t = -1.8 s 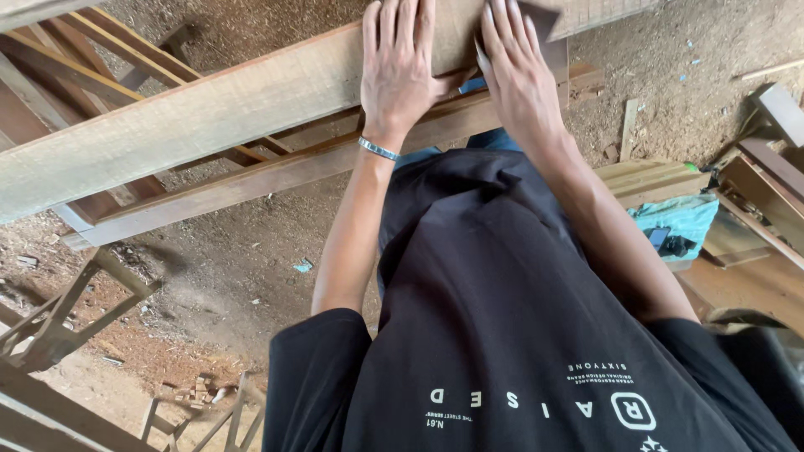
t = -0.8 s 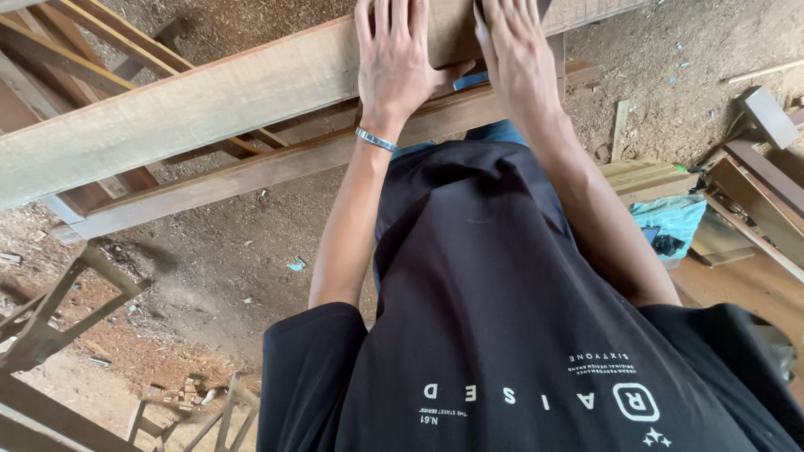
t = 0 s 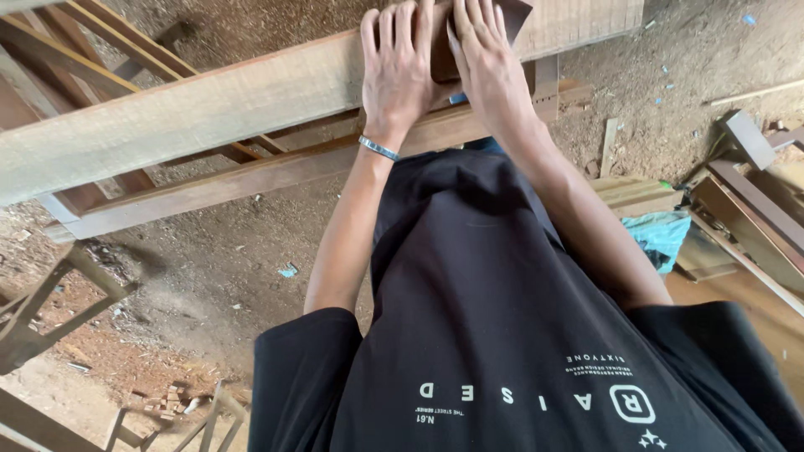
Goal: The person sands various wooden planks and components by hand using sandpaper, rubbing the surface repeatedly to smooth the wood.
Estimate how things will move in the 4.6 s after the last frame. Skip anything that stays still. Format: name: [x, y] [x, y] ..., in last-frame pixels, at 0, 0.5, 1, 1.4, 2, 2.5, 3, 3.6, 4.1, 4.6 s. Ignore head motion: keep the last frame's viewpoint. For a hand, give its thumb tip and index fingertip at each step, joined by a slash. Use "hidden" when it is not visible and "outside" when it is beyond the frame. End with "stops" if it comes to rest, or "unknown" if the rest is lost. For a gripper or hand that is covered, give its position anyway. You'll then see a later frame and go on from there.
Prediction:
dark folded sandpaper: [492, 23] [502, 19] [508, 50] [495, 53] [538, 31] [508, 28] [510, 23] [513, 55] [543, 25] hidden
left hand: [457, 75]/outside [444, 70]/outside [452, 85]/[419, 0] [447, 78]/outside [461, 84]/[415, 3] [450, 76]/[423, 1] [430, 63]/outside [457, 80]/outside [462, 84]/outside [463, 82]/[415, 1]
right hand: [459, 53]/[463, 13] [468, 63]/[473, 18] [485, 73]/[491, 27] [476, 77]/[476, 36] [503, 53]/[511, 15] [477, 58]/[484, 14] [473, 54]/[482, 13] [493, 79]/[491, 44] [518, 47]/[518, 16] [510, 31]/[515, 13]

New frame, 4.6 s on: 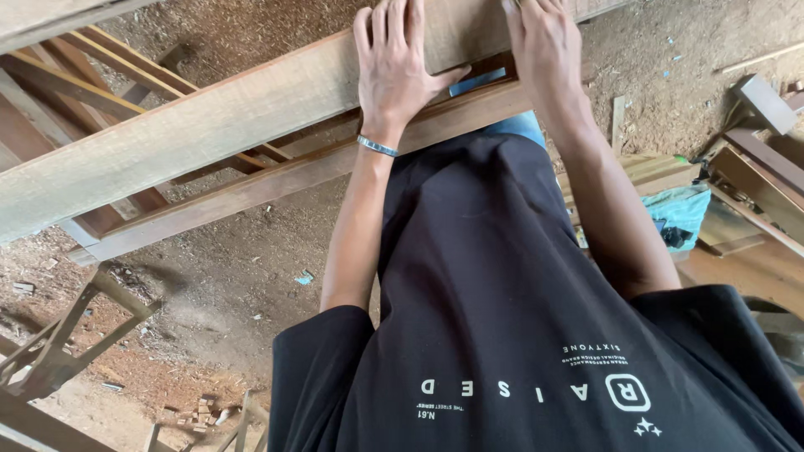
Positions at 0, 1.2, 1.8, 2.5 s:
dark folded sandpaper: hidden hidden outside [589, 11]
left hand: [466, 68]/outside [457, 39]/outside outside/[396, 35] outside/[378, 9]
right hand: [511, 11]/outside [515, 7]/outside [535, 9]/outside [546, 34]/[551, 0]

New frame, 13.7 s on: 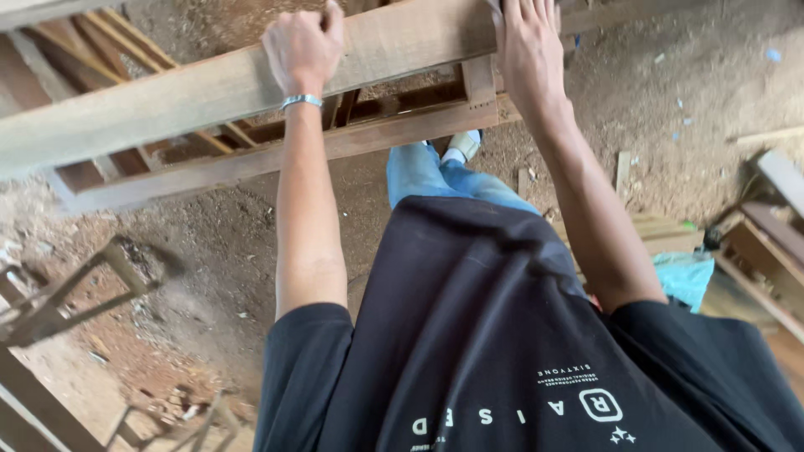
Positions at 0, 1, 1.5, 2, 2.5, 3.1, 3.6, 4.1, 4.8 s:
dark folded sandpaper: hidden outside [424, 8] [428, 25] [420, 17] [412, 24] [421, 16] [418, 13] outside
left hand: [330, 1]/[325, 39] outside/[309, 38] outside/[307, 39] outside/[316, 42] outside/[314, 44] outside/[312, 43] outside/[306, 26] [310, 0]/[300, 23] outside/[297, 36]
right hand: [501, 17]/outside [429, 15]/outside [397, 38]/outside [402, 54]/[404, 11] [392, 44]/[395, 1] [382, 46]/outside [395, 46]/[401, 0] [385, 33]/[394, 1] [386, 8]/outside

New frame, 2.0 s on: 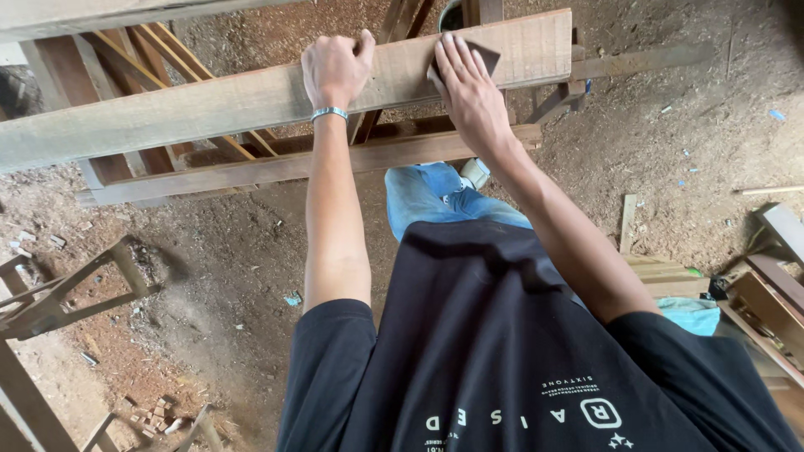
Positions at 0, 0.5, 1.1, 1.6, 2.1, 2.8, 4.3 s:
dark folded sandpaper: [465, 62] [457, 54] [450, 60] [459, 53] [455, 51] [442, 37] [457, 45]
left hand: [366, 29]/[357, 69] [364, 29]/[355, 70] [363, 28]/[353, 69] [360, 32]/[351, 54] [358, 32]/[345, 52] [350, 23]/[341, 62] [350, 33]/[340, 73]
right hand: [438, 85]/[443, 48] [430, 76]/[436, 39] [421, 77]/[429, 33] [433, 78]/[442, 39] [424, 66]/[434, 39] [428, 45]/[429, 11] [432, 61]/[439, 29]

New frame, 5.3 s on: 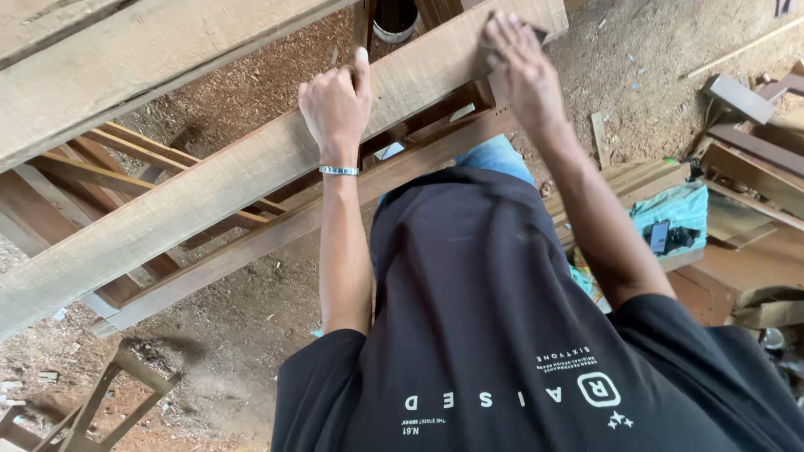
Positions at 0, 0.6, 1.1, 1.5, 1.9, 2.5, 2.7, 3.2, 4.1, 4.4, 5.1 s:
dark folded sandpaper: [518, 40] [547, 11] outside outside outside [557, 9] [557, 15] [577, 85] [465, 113] [460, 91] [475, 31]
left hand: [361, 56]/[356, 98] [352, 61]/[357, 96] [358, 55]/[363, 89] [362, 56]/[365, 91] [367, 44]/[364, 77] [501, 55]/[498, 23] [558, 44]/outside [613, 71]/[590, 49] [477, 117]/[489, 90] [486, 95]/[488, 67] [477, 57]/[502, 21]
right hand: [494, 45]/[492, 16] [527, 14]/outside outside [563, 3]/outside [556, 0]/outside [538, 57]/[543, 11] [566, 31]/[565, 5] [586, 85]/[563, 79] [582, 45]/[566, 37] [568, 10]/[533, 18] outside

